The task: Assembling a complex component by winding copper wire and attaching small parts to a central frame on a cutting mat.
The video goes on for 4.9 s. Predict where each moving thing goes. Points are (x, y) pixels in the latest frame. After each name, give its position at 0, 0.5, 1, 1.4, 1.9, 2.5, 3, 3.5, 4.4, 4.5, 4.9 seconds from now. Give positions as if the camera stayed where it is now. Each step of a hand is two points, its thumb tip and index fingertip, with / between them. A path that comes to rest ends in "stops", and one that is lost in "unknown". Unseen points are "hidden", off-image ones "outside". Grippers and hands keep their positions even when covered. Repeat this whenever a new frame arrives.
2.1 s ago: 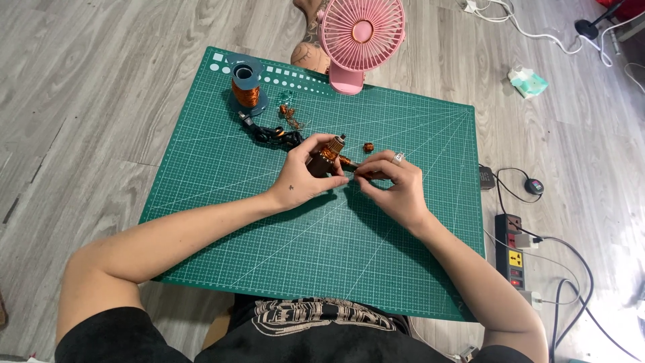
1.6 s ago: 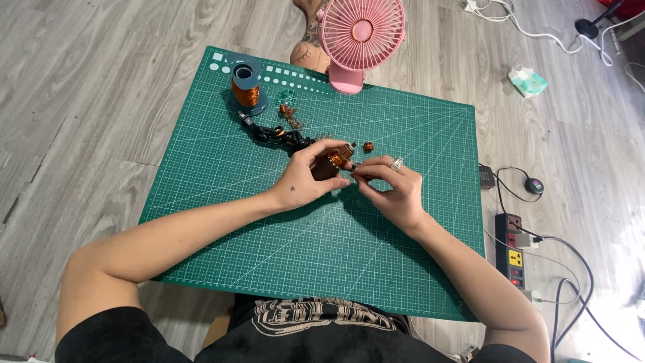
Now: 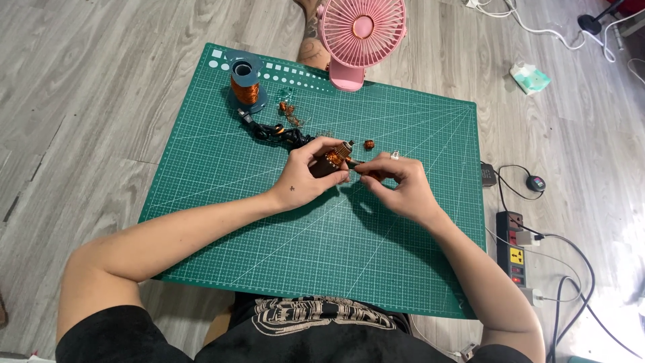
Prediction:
copper-wound motor armature: (331, 161) (336, 164) (334, 160) (331, 160) (328, 156) (324, 152) stops
left hand: (346, 175)/(348, 145) (347, 182)/(353, 154) (346, 175)/(347, 150) (346, 182)/(345, 146) (345, 175)/(340, 143) (340, 169)/(332, 137) (341, 167)/(330, 138) (342, 170)/(334, 139) (341, 167)/(329, 137) stops
right hand: (362, 180)/(359, 173) (376, 174)/(363, 184) (375, 168)/(369, 165) (366, 181)/(361, 180) (377, 168)/(373, 164) (380, 172)/(376, 166) (371, 187)/(363, 186) (371, 183)/(368, 178) (386, 165)/(381, 164) (384, 167)/(378, 163) (386, 168)/(385, 157)

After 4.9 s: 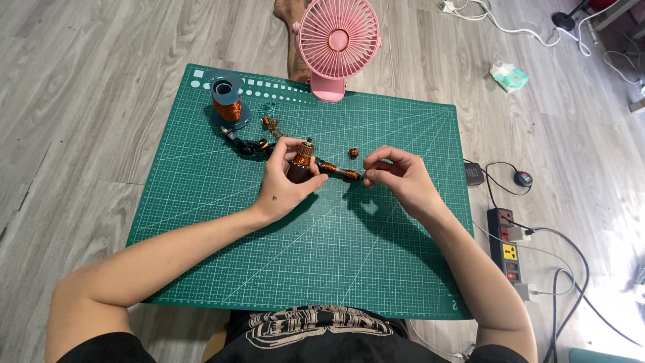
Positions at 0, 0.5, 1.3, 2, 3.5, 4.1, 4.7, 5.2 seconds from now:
right hand: (368, 173)/(366, 163) (360, 184)/(361, 170) (347, 181)/(350, 178) (343, 188)/(341, 179) (362, 178)/(351, 163) (363, 177)/(348, 173) (347, 184)/(355, 187) (359, 183)/(350, 180)

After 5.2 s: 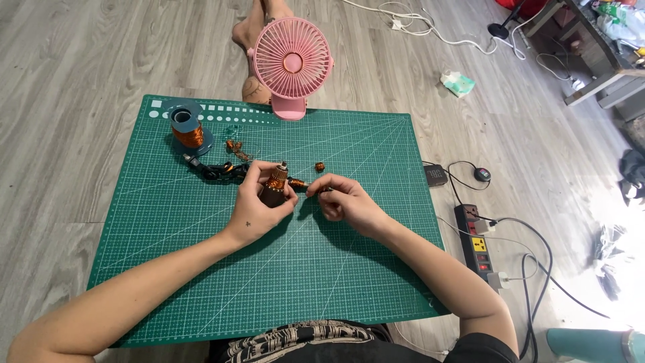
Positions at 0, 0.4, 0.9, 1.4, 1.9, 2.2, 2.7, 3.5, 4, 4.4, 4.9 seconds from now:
copper-wound motor armature: (275, 186) (275, 186) (273, 186) (274, 186) (276, 185) (277, 188) (274, 185) (275, 185) (287, 190) (309, 213) (307, 218)
left hand: (291, 201)/(280, 166) (291, 202)/(280, 166) (291, 201)/(278, 165) (292, 201)/(278, 166) (292, 201)/(280, 165) (294, 203)/(282, 168) (293, 192)/(280, 167) (282, 184)/(282, 170) (295, 190)/(300, 170) (305, 222)/(314, 208) (300, 221)/(314, 206)
right hand: (324, 197)/(315, 194) (329, 195)/(323, 198) (316, 201)/(321, 194) (325, 201)/(321, 194) (332, 199)/(326, 195) (335, 186)/(338, 203) (337, 173)/(346, 209) (314, 211)/(305, 209) (318, 215)/(309, 221) (328, 196)/(310, 201) (329, 188)/(310, 191)

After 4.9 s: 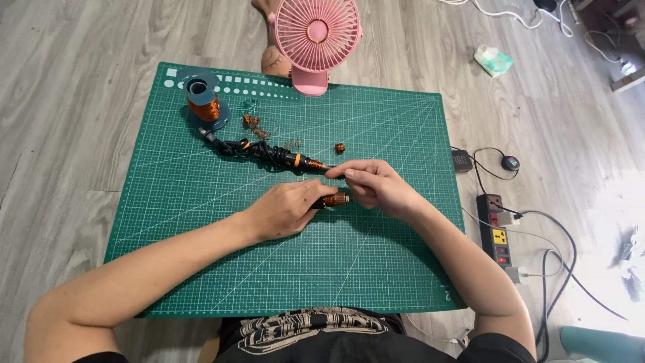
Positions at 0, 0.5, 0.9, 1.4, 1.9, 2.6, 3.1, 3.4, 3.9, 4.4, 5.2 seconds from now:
copper-wound motor armature: (326, 202) (317, 185) (312, 176) (321, 196) (326, 203) (317, 190) (304, 179) (303, 175) (305, 188) (302, 191) (292, 179)
left hand: (318, 204)/(333, 190) (318, 194)/(325, 173) (314, 183)/(321, 162) (317, 200)/(329, 185) (326, 207)/(335, 194) (323, 194)/(327, 176) (318, 188)/(315, 168) (315, 185)/(312, 165) (317, 198)/(321, 183) (319, 194)/(316, 186) (307, 180)/(301, 176)
right hand: (350, 172)/(330, 174) (348, 174)/(336, 175) (339, 191)/(333, 190) (344, 179)/(341, 183) (340, 177)/(338, 174) (346, 181)/(344, 171) (351, 172)/(342, 167) (345, 190)/(336, 180) (339, 176)/(346, 178) (327, 191)/(327, 188) (343, 190)/(339, 176)

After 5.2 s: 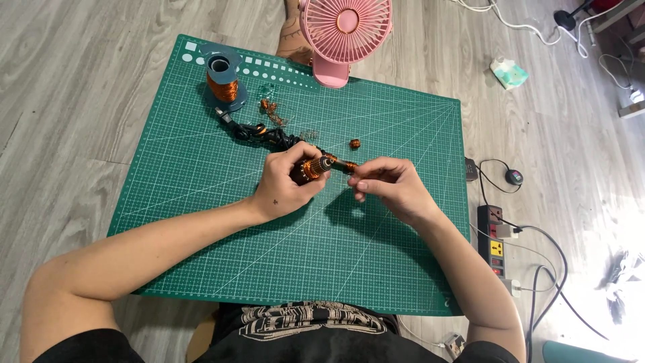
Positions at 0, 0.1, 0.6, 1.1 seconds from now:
copper-wound motor armature: (311, 169) (312, 170) (311, 169) (300, 155)
left hand: (326, 171)/(321, 167) (327, 174)/(322, 168) (329, 170)/(321, 166) (321, 156)/(311, 148)
right hand: (360, 185)/(357, 171) (362, 187)/(359, 171) (355, 178)/(350, 167) (368, 171)/(350, 168)

